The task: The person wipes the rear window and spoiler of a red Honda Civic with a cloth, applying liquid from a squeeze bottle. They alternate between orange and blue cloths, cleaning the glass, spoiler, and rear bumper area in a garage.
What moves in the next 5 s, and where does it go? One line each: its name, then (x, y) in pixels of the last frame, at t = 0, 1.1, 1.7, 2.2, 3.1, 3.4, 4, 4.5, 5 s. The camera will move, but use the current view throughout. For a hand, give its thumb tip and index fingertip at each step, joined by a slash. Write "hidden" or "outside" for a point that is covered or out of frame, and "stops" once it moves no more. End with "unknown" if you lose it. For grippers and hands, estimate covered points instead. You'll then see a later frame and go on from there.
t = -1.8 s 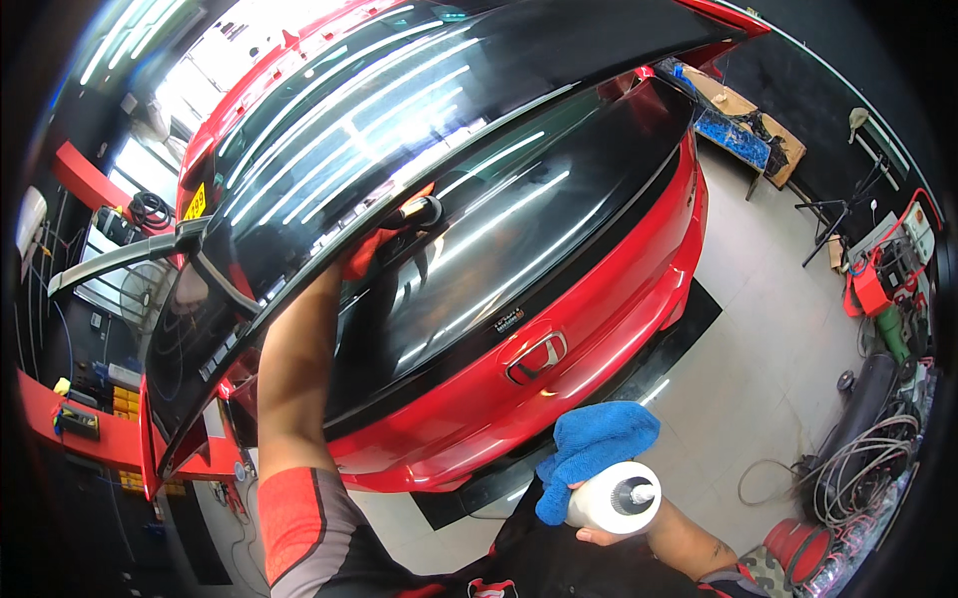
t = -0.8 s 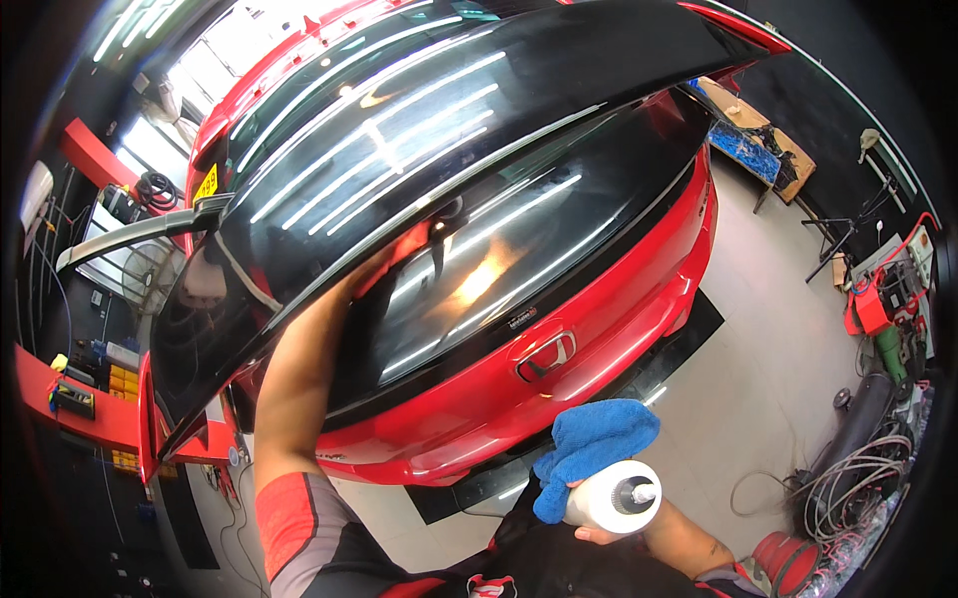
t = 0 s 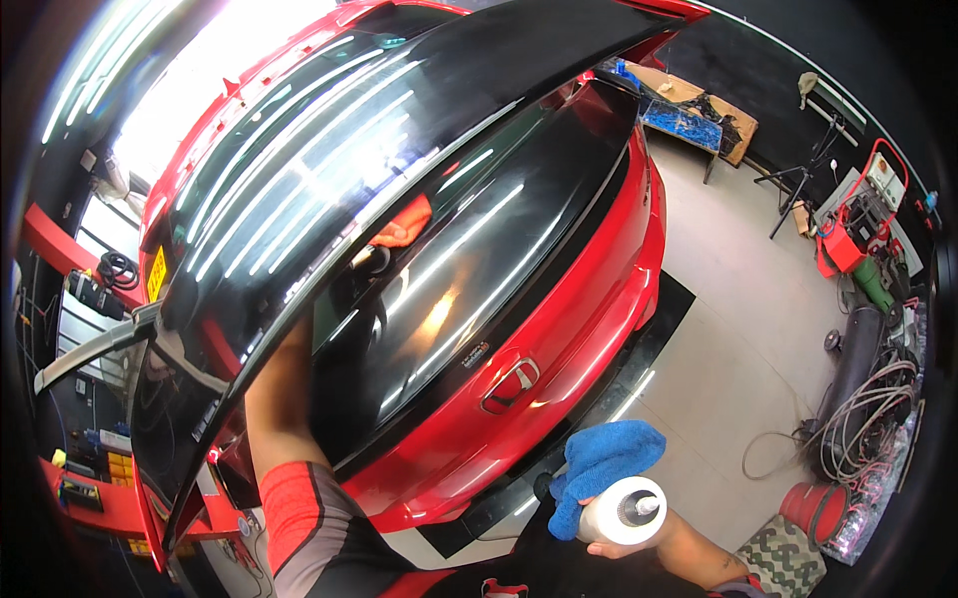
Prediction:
orange cloth: (404, 224) hidden (346, 289) (299, 313) (437, 173) (471, 147) (523, 129) (470, 172) (382, 229)
blue microfiber cloth: (606, 460) (596, 458) (582, 469) (596, 485) (772, 354) (768, 316) (762, 260) (788, 246) (784, 233)
white squeeze bottle: (624, 511) (617, 510) (614, 514) (622, 526) (782, 393) (782, 353) (787, 289) (812, 268) (809, 254)
left hand: (400, 233)/(397, 144) (331, 257)/(329, 222) (334, 322)/(347, 278) (303, 353)/(296, 319) (442, 187)/(456, 153) (482, 112)/(471, 93) (532, 125)/(523, 128) (471, 111)/(442, 114) (373, 226)/(361, 214)
right hand: (589, 557)/(584, 505) (586, 555)/(575, 507) (588, 562)/(569, 518) (596, 573)/(581, 523) (761, 431)/(758, 383) (761, 388)/(758, 341) (783, 322)/(767, 283) (808, 297)/(788, 265) (813, 283)/(791, 252)

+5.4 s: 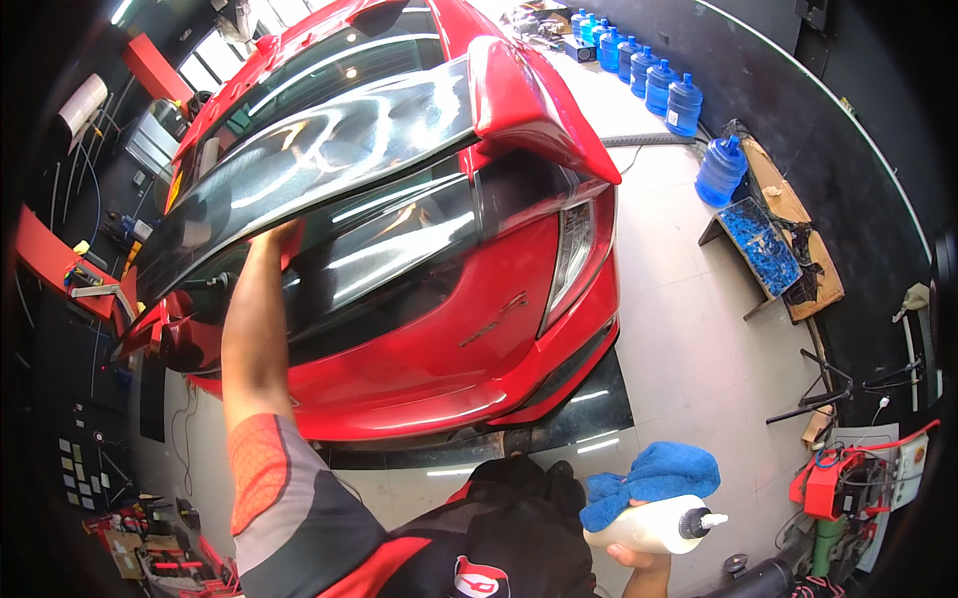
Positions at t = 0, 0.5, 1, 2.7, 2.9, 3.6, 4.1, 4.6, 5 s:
orange cloth: (290, 239) (444, 186) (313, 205) stops
blue microfiber cloth: (659, 477) (625, 453) (514, 448) (211, 490) (221, 486) (257, 525) (218, 481) (200, 483) (200, 485)
white squeeze bottle: (654, 526) (634, 507) (531, 496) (226, 507) (233, 504) (190, 491) (161, 461) stops
left hand: (305, 181)/(297, 176) (410, 191)/(415, 178) (457, 511)/(432, 434) (213, 505)/(225, 488) (231, 497)/(228, 487) (196, 502)/(194, 484) (171, 477)/(159, 449) (168, 475)/(155, 450) (162, 472)/(153, 451)
right hand: (607, 553)/(634, 501) (584, 526)/(601, 466) (508, 546)/(501, 488) (205, 498)/(205, 479) (203, 470)/(212, 464) (254, 539)/(259, 537) (212, 461)/(214, 451) (195, 464)/(195, 455) (194, 466)/(194, 457)

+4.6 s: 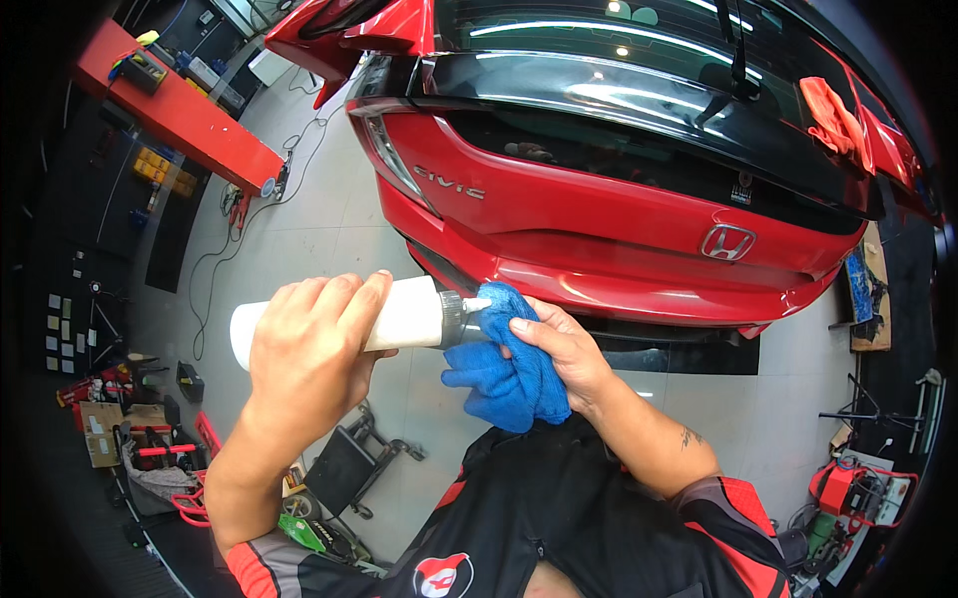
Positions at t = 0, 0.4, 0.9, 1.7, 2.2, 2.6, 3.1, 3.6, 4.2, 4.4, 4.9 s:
blue microfiber cloth: (506, 366) (501, 371) (510, 362) (443, 54) (437, 66) (456, 58) (478, 22) (477, 25) (447, 75) (449, 64) (450, 74)
white squeeze bottle: (356, 318) (344, 319) (319, 324) (434, 405) (477, 389) (472, 385) (474, 391) (471, 386) (461, 383) (456, 381) (452, 372)
left hand: (378, 350)/(380, 278) (356, 342)/(369, 280) (351, 355)/(320, 288) (465, 410)/(430, 399) (505, 394)/(471, 383) (499, 389)/(467, 377) (500, 399)/(472, 384) (496, 397)/(469, 380) (484, 391)/(456, 374) (481, 390)/(453, 372) (473, 383)/(447, 366)
right hand: (513, 322)/(491, 302) (509, 327)/(483, 307) (503, 292)/(479, 268) (383, 16)/(377, 14) (366, 39)/(367, 23) (379, 40)/(382, 27) (403, 12)/(401, 5) (408, 13)/outside (373, 47)/(379, 29) (375, 40)/(374, 24) (381, 40)/(375, 23)

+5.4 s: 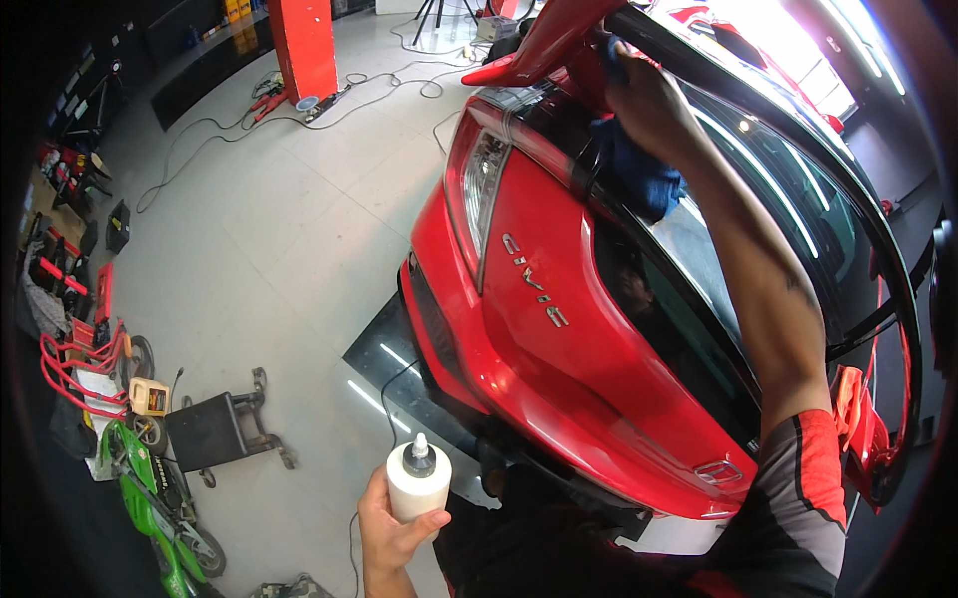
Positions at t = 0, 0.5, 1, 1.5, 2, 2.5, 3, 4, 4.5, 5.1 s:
blue microfiber cloth: (636, 169) (665, 132) (636, 171) (606, 179) (646, 175) (666, 161) (648, 183) (628, 150) (652, 144) (675, 142)
white squeeze bottle: (419, 481) (418, 497) (428, 501) (416, 497) (413, 493) (414, 495) (414, 487) (412, 506) (398, 514) (407, 502)
left hand: (450, 512)/(411, 458) (449, 524)/(409, 475) (454, 532)/(419, 481) (449, 532)/(408, 473) (442, 529)/(406, 470) (446, 530)/(410, 473) (445, 518)/(407, 463) (443, 531)/(404, 486) (428, 540)/(390, 493) (437, 531)/(399, 481)
right hand: (612, 87)/(607, 54) (646, 68)/(635, 38) (606, 87)/(609, 59) (587, 96)/(595, 65) (619, 84)/(623, 50) (635, 83)/(628, 51) (615, 89)/(615, 56) (598, 75)/(606, 60) (620, 76)/(622, 49) (646, 64)/(635, 40)

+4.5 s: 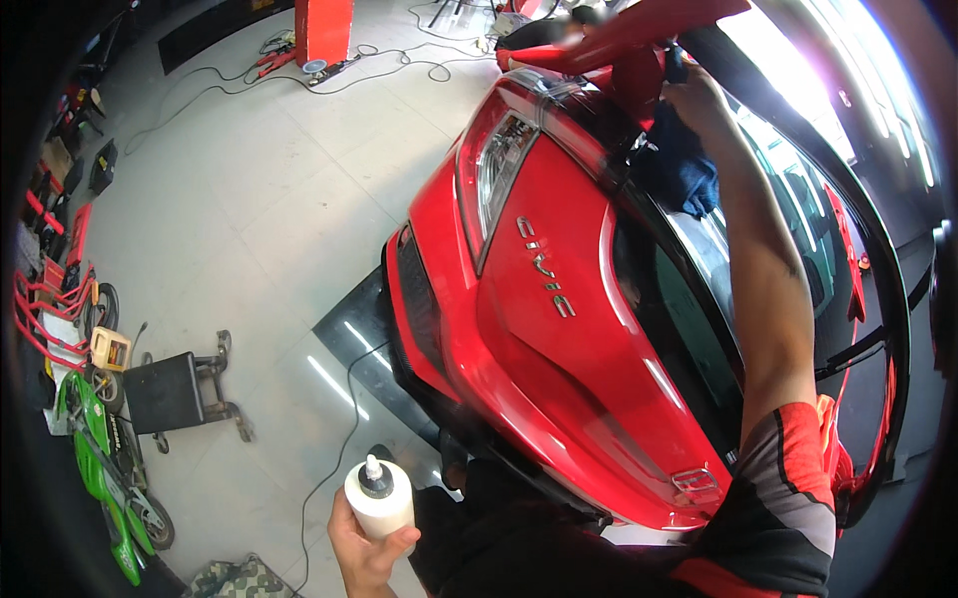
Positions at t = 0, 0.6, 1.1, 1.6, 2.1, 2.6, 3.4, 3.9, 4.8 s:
blue microfiber cloth: (677, 161) (698, 164) (681, 181) (654, 191) (663, 189) (658, 177) (695, 182) (694, 173) (520, 138)
white squeeze bottle: (380, 499) (392, 487) (416, 472) (419, 468) (414, 458) (393, 483) (407, 459) (398, 472) (352, 504)
left hand: (415, 530)/(370, 475) (427, 521)/(382, 463) (451, 512)/(405, 449) (454, 510)/(408, 442) (451, 501)/(403, 431) (434, 523)/(385, 456) (444, 505)/(397, 427) (441, 514)/(391, 448) (393, 551)/(346, 469)
right hand: (661, 93)/(665, 69) (686, 87)/(680, 63) (666, 107)/(664, 86) (656, 106)/(656, 75) (662, 102)/(659, 79) (657, 99)/(655, 75) (679, 110)/(672, 84) (685, 77)/(680, 63) (586, 70)/(588, 44)

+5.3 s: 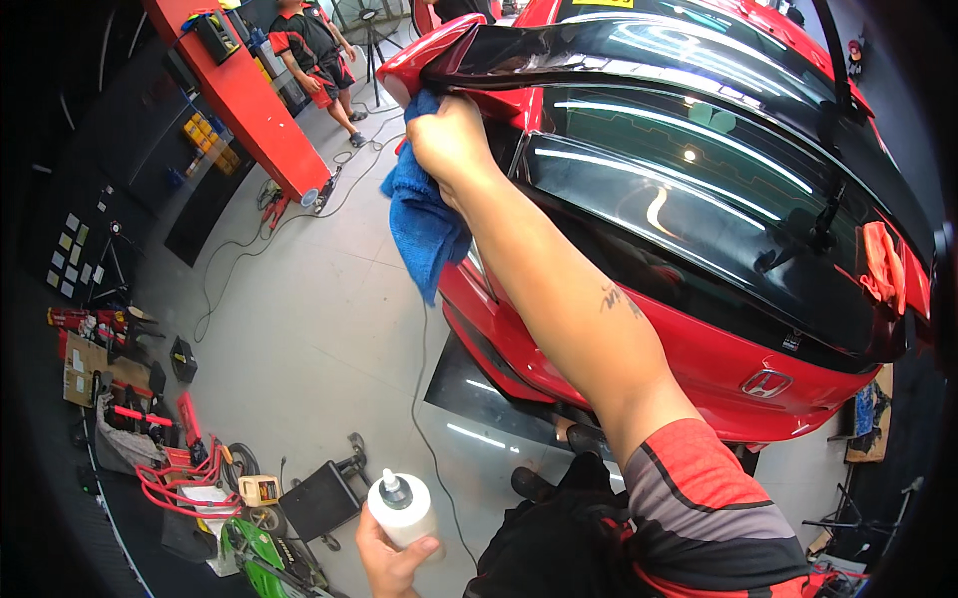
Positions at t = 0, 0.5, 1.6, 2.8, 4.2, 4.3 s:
blue microfiber cloth: (424, 209) (393, 183) (494, 492) (500, 519) (402, 155) (408, 159)
white squeeze bottle: (403, 511) (390, 527) (269, 501) (303, 484) (400, 491) (400, 494)
left hand: (435, 538)/(392, 487) (423, 548)/(376, 501) (287, 505)/(277, 458) (317, 486)/(325, 447) (422, 506)/(393, 480) (423, 508)/(394, 483)
right hand: (404, 136)/(403, 125) (391, 154)/(383, 137) (463, 443)/(448, 435) (469, 499)/(464, 490) (367, 56)/(371, 71) (364, 59)/(369, 71)

